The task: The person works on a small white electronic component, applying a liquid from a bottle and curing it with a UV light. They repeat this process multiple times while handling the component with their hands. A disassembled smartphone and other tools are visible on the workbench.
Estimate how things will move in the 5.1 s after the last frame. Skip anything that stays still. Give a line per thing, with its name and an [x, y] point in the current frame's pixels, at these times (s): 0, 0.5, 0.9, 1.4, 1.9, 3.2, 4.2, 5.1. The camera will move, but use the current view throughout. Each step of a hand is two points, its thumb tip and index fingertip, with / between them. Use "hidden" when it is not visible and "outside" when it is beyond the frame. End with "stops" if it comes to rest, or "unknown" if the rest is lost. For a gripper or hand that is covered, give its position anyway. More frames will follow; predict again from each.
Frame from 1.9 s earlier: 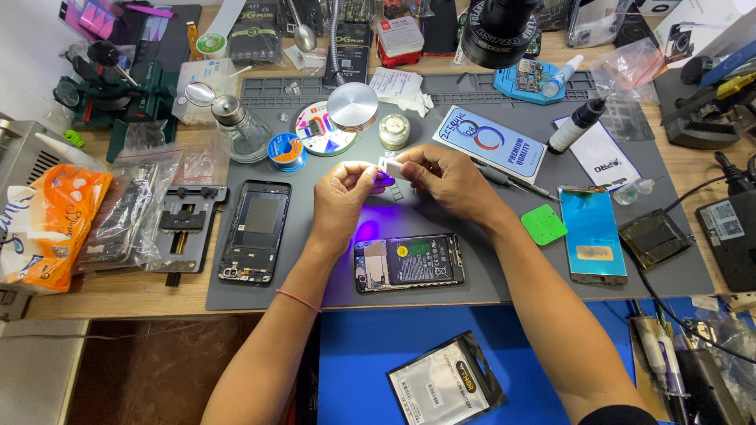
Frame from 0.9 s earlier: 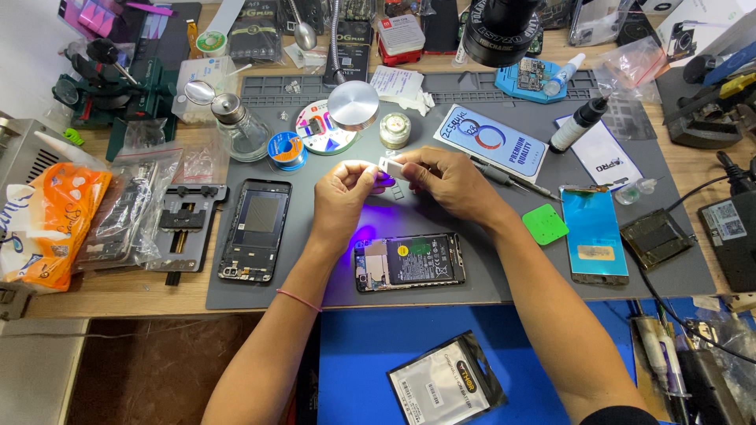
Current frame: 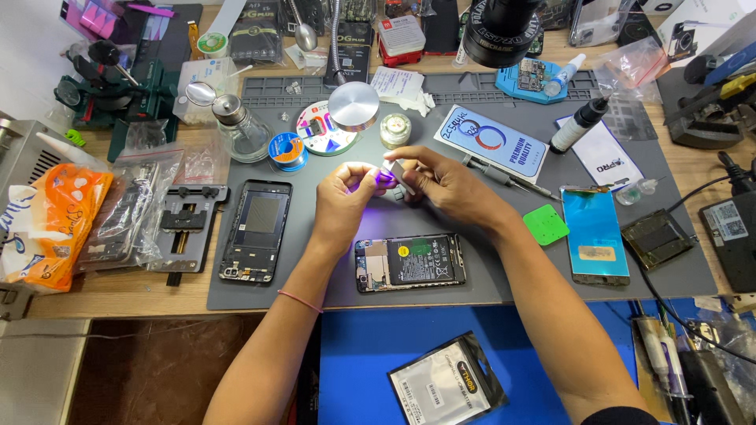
small white UV curing light: [396, 170] [410, 154] [421, 160] hidden hidden hidden hidden hidden
tiny electronic component: [383, 177] [383, 175] [376, 168] [359, 164] [372, 166] [365, 160] stops
left hand: [378, 171]/[379, 170] [377, 169]/[379, 169] [367, 164]/[371, 163] [350, 160]/[351, 156] [363, 160]/[363, 155] [358, 156]/[364, 152] stops
right hand: [404, 174]/[388, 154] [413, 160]/[409, 131] [417, 159]/[415, 148] [363, 159]/[366, 170] [374, 160]/[376, 170] [368, 169]/[372, 158] [378, 153]/[378, 152] [375, 155]/[377, 151]

